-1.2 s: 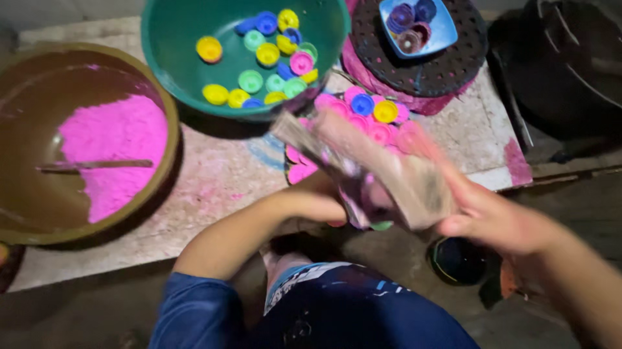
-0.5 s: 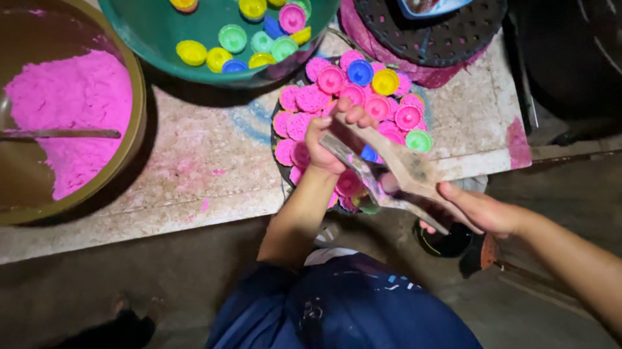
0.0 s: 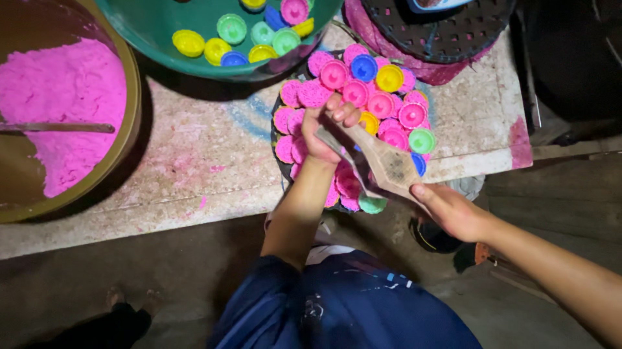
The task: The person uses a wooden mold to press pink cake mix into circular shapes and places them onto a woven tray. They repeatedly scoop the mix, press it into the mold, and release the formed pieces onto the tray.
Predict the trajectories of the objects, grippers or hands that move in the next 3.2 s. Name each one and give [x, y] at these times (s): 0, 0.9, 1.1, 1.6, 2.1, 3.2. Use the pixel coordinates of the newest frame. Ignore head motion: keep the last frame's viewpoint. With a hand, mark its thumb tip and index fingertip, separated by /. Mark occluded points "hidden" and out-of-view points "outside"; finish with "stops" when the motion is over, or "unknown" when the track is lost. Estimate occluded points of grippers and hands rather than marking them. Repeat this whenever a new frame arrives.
wooden hand press mold: [381, 165] [379, 161] [380, 155] [386, 151] [421, 141] [386, 139]
left hand: [318, 108]/[328, 110] [322, 97]/[335, 100] [324, 91]/[338, 95] [341, 105]/[359, 109] [332, 186]/[341, 155] [330, 79]/[337, 94]
right hand: [418, 186]/[412, 209] [415, 183]/[407, 206] [416, 179]/[407, 201] [425, 180]/[409, 194] [455, 179]/[424, 182] [412, 155]/[415, 172]

